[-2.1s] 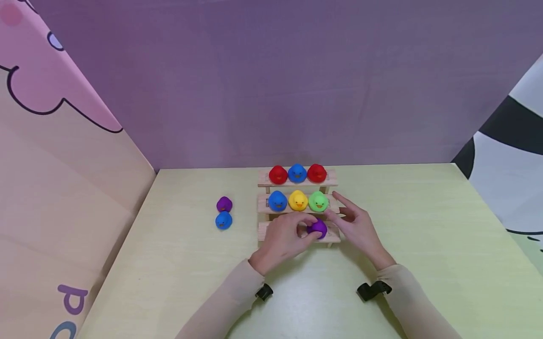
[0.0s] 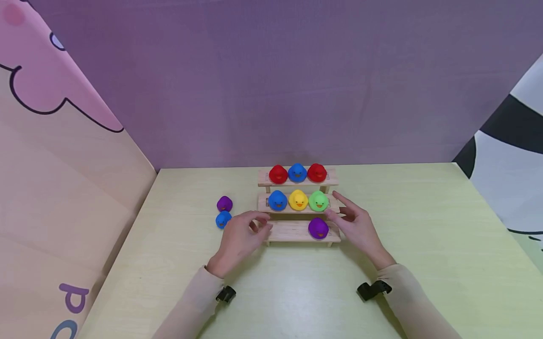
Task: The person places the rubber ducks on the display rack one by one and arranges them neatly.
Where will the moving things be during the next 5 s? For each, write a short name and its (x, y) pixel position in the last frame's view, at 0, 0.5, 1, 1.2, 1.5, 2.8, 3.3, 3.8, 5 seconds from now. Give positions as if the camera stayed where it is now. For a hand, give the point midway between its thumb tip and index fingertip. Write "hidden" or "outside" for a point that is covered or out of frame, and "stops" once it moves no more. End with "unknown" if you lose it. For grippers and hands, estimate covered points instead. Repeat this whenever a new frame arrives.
blue rubber duck: (223, 220) (223, 220) (223, 220) (223, 220) (224, 220) (231, 223) (238, 222) (247, 223) (280, 232)
left hand: (281, 221) (261, 214) (243, 208) (241, 210) (241, 212) (246, 217) (253, 219) (262, 221) (295, 229)

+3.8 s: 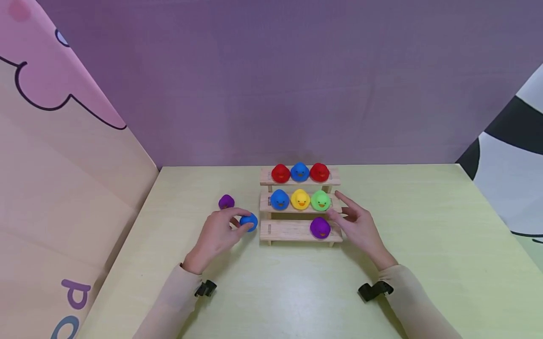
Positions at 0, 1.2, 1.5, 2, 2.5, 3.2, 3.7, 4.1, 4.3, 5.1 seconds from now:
blue rubber duck: (249, 222) (282, 231) (289, 231) (297, 229) stops
left hand: (264, 220) (297, 229) (304, 228) (312, 227) (314, 225) (311, 225) (296, 225) (285, 225) (281, 223) (256, 214)

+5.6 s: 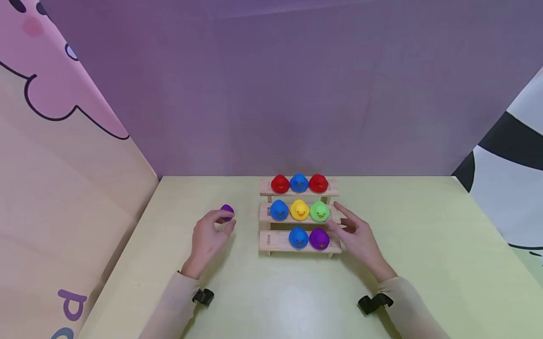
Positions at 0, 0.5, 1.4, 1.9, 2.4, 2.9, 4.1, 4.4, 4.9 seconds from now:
purple rubber duck: (227, 212) (226, 212) (226, 212) (226, 213) (225, 214) (227, 215) (244, 220) (247, 222) (252, 226)
left hand: (246, 217) (241, 212) (240, 211) (240, 210) (239, 212) (242, 213) (255, 215) (258, 218) (265, 224)

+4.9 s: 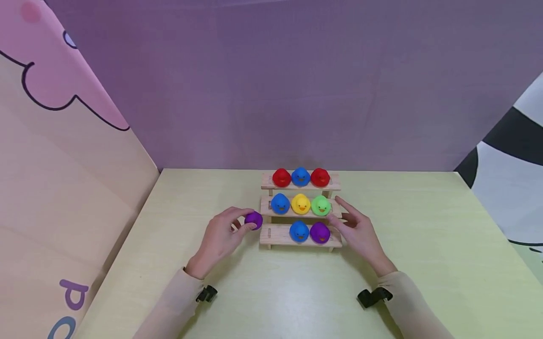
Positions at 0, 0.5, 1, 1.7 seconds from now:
purple rubber duck: (253, 220) (259, 226) (272, 230) (279, 232)
left hand: (266, 218) (272, 223) (285, 228) (294, 230)

